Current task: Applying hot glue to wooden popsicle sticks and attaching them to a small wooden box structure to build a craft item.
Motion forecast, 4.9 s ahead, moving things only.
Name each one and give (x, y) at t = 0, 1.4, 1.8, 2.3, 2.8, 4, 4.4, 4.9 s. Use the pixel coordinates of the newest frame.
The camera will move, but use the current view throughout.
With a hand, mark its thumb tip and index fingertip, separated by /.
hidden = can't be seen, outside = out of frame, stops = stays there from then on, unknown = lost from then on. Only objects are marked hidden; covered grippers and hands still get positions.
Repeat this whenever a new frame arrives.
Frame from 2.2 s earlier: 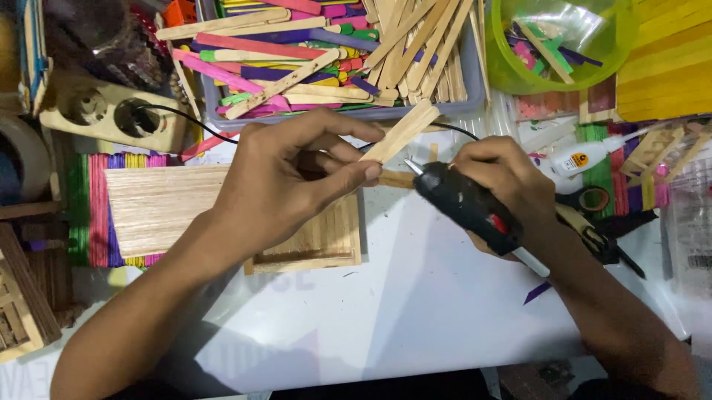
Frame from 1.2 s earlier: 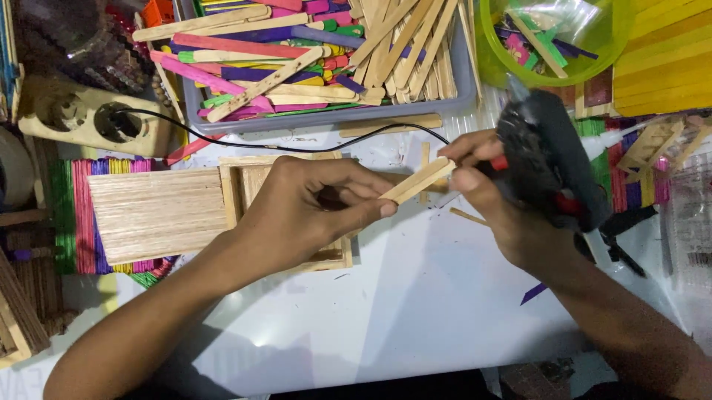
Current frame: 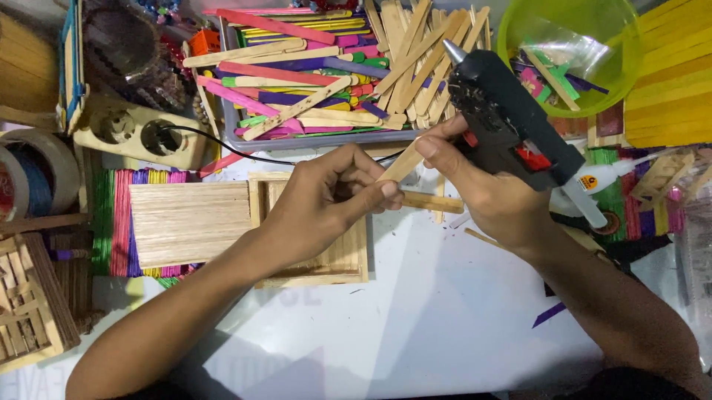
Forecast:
black hot glue gun: (507, 118) (504, 111) (506, 115) (516, 110) (513, 107) (510, 102) (538, 165) (481, 215)
left hand: (394, 188)/(387, 189) (389, 185)/(383, 192) (392, 188)/(388, 190) (393, 187)/(389, 187) (395, 189)/(398, 193) (393, 191)/(395, 194) (386, 184)/(389, 187) (393, 193)/(396, 201)
right hand: (425, 140)/(431, 137) (425, 145)/(435, 143) (423, 146)/(436, 146) (428, 136)/(437, 138) (431, 141)/(443, 126) (458, 129)/(446, 126) (475, 164)/(474, 156) (440, 228)/(452, 185)

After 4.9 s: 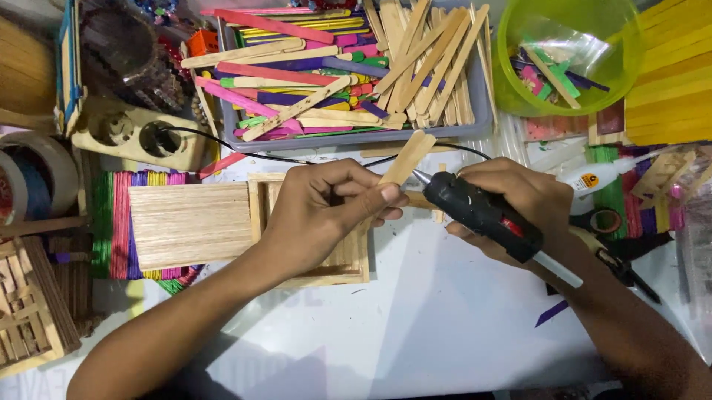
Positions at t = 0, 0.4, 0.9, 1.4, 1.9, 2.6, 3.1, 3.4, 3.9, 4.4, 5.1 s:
black hot glue gun: (483, 216) (475, 216) (487, 211) (497, 205) (496, 207) (493, 208) (480, 214) (483, 214) (483, 219) (480, 221) (474, 227)
pair of plain wooden popsicle sticks: (394, 178) (397, 181) (398, 182) (400, 183) (399, 189) stops
left hand: (395, 194)/(397, 202) (398, 197)/(402, 202) (399, 198)/(402, 203) (400, 198)/(405, 203) (402, 204)/(404, 214) (401, 206)/(401, 218) (399, 210)/(400, 220) (400, 210)/(402, 218) (402, 210)/(395, 219) (402, 207)/(396, 216) (402, 207)/(402, 211)
right hand: (442, 229)/(453, 185) (436, 231)/(454, 192) (440, 219)/(458, 181) (443, 214)/(480, 214) (460, 230)/(489, 215) (452, 215)/(473, 179) (469, 184)/(470, 168) (474, 183)/(475, 169) (451, 202)/(471, 173) (446, 209)/(468, 177) (436, 224)/(460, 185)

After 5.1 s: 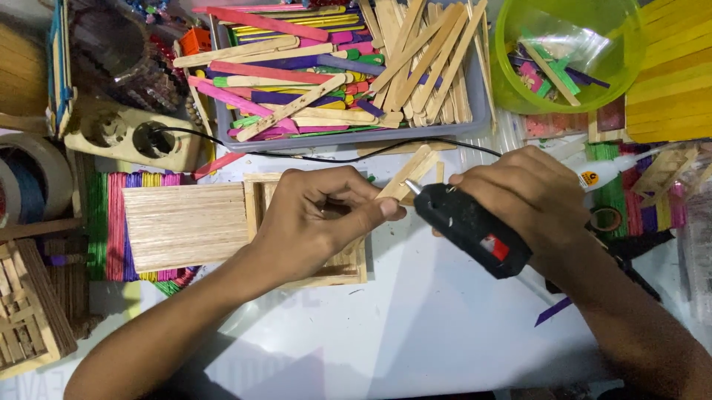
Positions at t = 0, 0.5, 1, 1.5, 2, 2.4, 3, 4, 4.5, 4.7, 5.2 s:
black hot glue gun: (472, 228) (469, 237) (483, 221) (493, 211) (484, 217) (490, 212) (493, 211) (494, 214) (501, 210) (499, 210) (494, 211)
right hand: (433, 224)/(457, 184) (432, 235)/(453, 192) (445, 214)/(474, 177) (471, 215)/(483, 174) (449, 210)/(473, 176) (462, 211)/(479, 175) (474, 195)/(479, 171) (459, 213)/(474, 177) (459, 205)/(464, 191) (454, 209)/(470, 189) (460, 219)/(479, 178)

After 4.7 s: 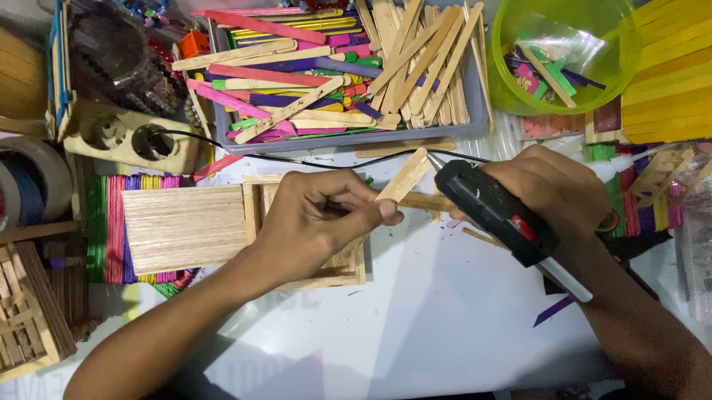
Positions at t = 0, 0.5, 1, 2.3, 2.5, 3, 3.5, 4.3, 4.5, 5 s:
black hot glue gun: (496, 211) (491, 212) (490, 214) (492, 215) (478, 226) (487, 222) (464, 239) (467, 233) (464, 237) (494, 213)
right hand: (452, 210)/(467, 190) (457, 220)/(476, 179) (459, 215)/(476, 178) (452, 218)/(477, 182) (436, 216)/(465, 185) (443, 212)/(473, 183) (429, 230)/(444, 196) (431, 229)/(449, 192) (426, 236)/(445, 193) (456, 215)/(483, 175)

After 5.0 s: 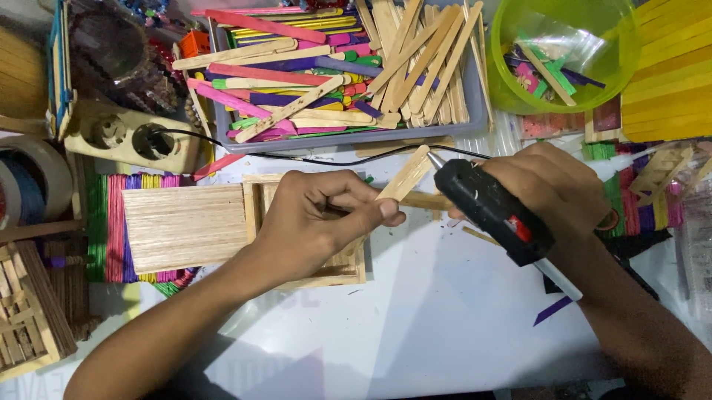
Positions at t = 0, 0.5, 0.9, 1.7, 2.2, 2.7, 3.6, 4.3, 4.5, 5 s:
black hot glue gun: (494, 211) (482, 223) (475, 228) (497, 215) (492, 219) (505, 224) (524, 185) (516, 185) (517, 185) (539, 171)
pair of plain wooden popsicle sticks: (392, 192) (392, 192) (391, 193) (392, 194) (392, 194) (392, 192) (403, 226) (404, 227) (404, 227) (411, 210)
left hand: (395, 209)/(400, 218) (392, 208)/(394, 215) (393, 210)/(397, 217) (395, 211)/(397, 218) (395, 211)/(397, 218) (393, 208)/(389, 217) (406, 240)/(403, 246) (406, 242)/(401, 246) (406, 243)/(401, 245) (405, 236)/(402, 231)
right hand: (455, 213)/(483, 173) (438, 218)/(472, 182) (437, 220)/(458, 190) (455, 216)/(480, 180) (446, 217)/(471, 186) (461, 235)/(483, 224) (466, 192)/(465, 186) (460, 197)/(468, 186) (461, 196)/(463, 187) (472, 182)/(475, 175)

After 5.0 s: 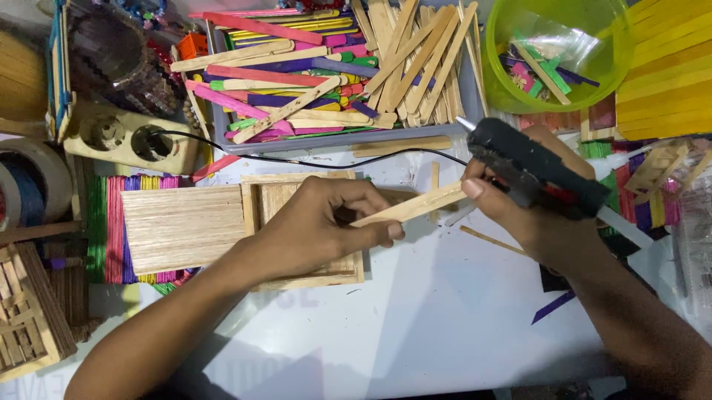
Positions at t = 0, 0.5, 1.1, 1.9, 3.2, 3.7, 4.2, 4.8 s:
black hot glue gun: (534, 169) (577, 151) (566, 156) (476, 207) (508, 184) (504, 184) (500, 184) (513, 173)
pair of plain wooden popsicle sticks: (407, 209) (416, 172) (387, 180) (407, 257) (413, 212) stops
left hand: (401, 235)/(399, 231) (379, 189)/(380, 190) (363, 176)/(362, 182) (408, 251)/(386, 253) (403, 225)/(401, 217) (406, 224)/(398, 221) (405, 224)/(400, 221) (403, 228)/(397, 234)
right hand: (468, 181)/(470, 174) (492, 166)/(499, 172) (489, 165)/(492, 183) (423, 225)/(432, 208) (440, 204)/(442, 199) (437, 204)/(445, 197) (433, 201)/(442, 195) (446, 191)/(443, 196)

